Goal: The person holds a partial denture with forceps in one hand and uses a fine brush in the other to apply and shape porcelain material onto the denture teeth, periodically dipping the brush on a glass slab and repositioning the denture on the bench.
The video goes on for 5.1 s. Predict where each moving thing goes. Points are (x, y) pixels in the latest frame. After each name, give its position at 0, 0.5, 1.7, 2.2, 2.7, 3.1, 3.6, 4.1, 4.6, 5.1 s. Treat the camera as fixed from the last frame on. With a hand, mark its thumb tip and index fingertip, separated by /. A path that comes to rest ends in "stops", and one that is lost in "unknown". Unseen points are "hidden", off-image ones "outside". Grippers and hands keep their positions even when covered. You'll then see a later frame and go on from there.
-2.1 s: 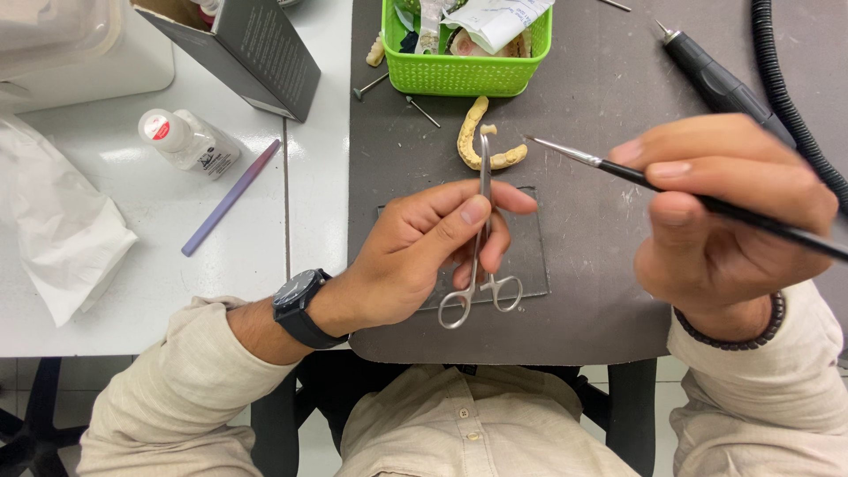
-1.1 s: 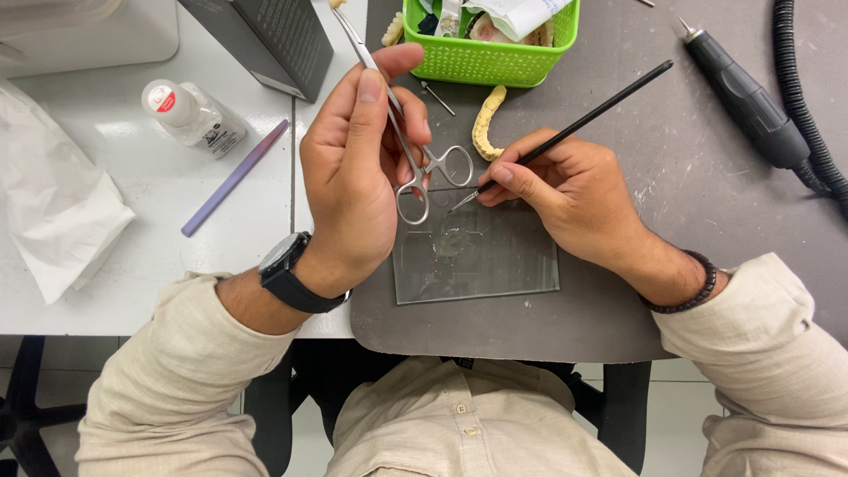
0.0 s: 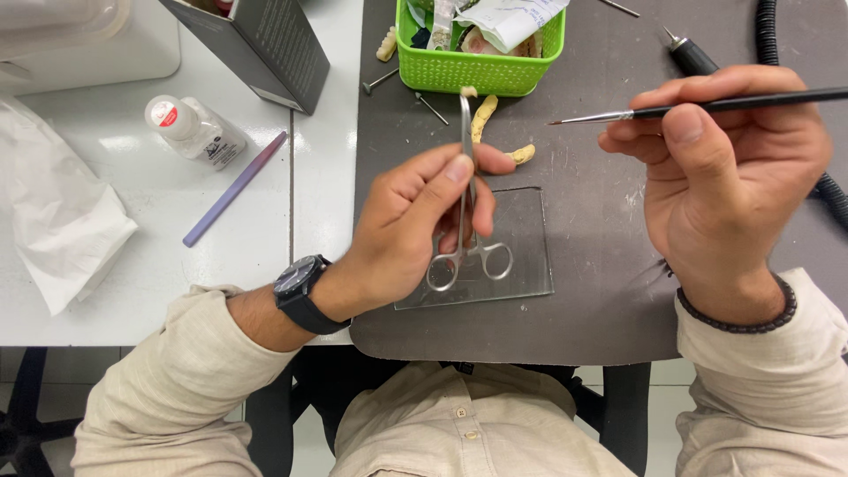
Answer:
steel forceps clamping a small denture tooth: (468, 196) (489, 224) (489, 226) (489, 226) (489, 227) (497, 227) (502, 233) stops
fine black-handled brush: (709, 106) (696, 201) (688, 203) (687, 205) (698, 200) (570, 152) (540, 165) (537, 164) (542, 172) (704, 169)
left hand: (457, 163)/(505, 170) (485, 199)/(529, 213) (486, 201)/(530, 215) (486, 200)/(531, 214) (484, 201)/(528, 214) (483, 200)/(524, 215) (489, 206)/(529, 225) (491, 209)/(529, 223) (494, 214)/(527, 227) (486, 206)/(533, 225)
right hand: (687, 114)/(689, 106) (631, 189)/(666, 161) (612, 180)/(647, 159) (610, 181)/(642, 158) (635, 175)/(672, 153) (592, 141)/(595, 114) (598, 155)/(575, 122) (604, 153)/(579, 119) (615, 154)/(591, 126) (648, 151)/(657, 132)

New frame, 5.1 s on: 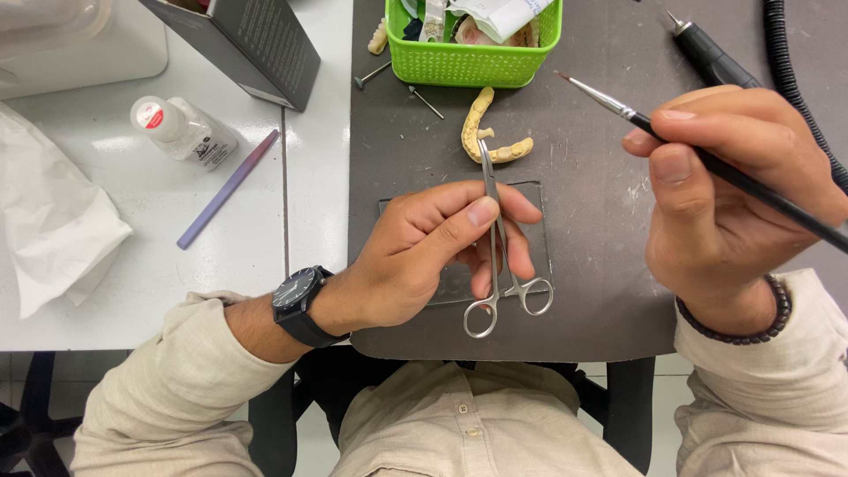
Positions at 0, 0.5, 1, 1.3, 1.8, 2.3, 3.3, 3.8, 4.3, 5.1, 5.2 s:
steel forceps clamping a small denture tooth: (497, 236) (498, 241) (496, 241) (496, 240) (495, 240) (483, 224) (381, 132) (382, 137) stops
fine black-handled brush: (709, 160) (691, 182) (682, 192) (682, 193) (683, 194) (700, 190) (548, 157) (553, 151) (553, 156) (549, 154) (565, 143)
left hand: (481, 203)/(531, 221) (485, 206)/(531, 224) (483, 207)/(532, 224) (483, 206)/(532, 223) (483, 207)/(532, 224) (462, 186)/(512, 199) (344, 96)/(406, 96) (348, 101)/(410, 100) (347, 102)/(409, 102) (354, 105)/(414, 102) (354, 104)/(414, 96)
right hand: (650, 143)/(659, 122) (627, 172)/(632, 150) (606, 176)/(614, 154) (606, 174)/(615, 152) (612, 176)/(618, 152) (651, 178)/(644, 157) (478, 195)/(485, 197) (480, 192)/(484, 199) (478, 197)/(482, 199) (481, 199)/(483, 199) (500, 179)/(499, 181)

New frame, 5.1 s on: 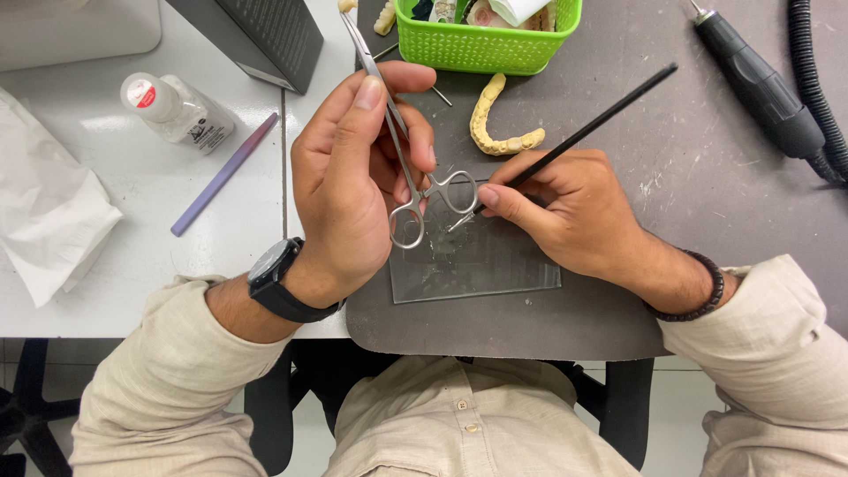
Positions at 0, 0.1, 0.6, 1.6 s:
steel forceps clamping a small denture tooth: (395, 127) (393, 127) (492, 226) (487, 234)
fine black-handled brush: (562, 148) (580, 137) (743, 111) (715, 190)
left hand: (362, 88)/(425, 88) (362, 88)/(425, 81) (486, 187)/(530, 212) (484, 193)/(519, 235)
right hand: (489, 193)/(491, 194) (510, 173)/(508, 175) (717, 106)/(699, 103) (641, 169)/(679, 145)

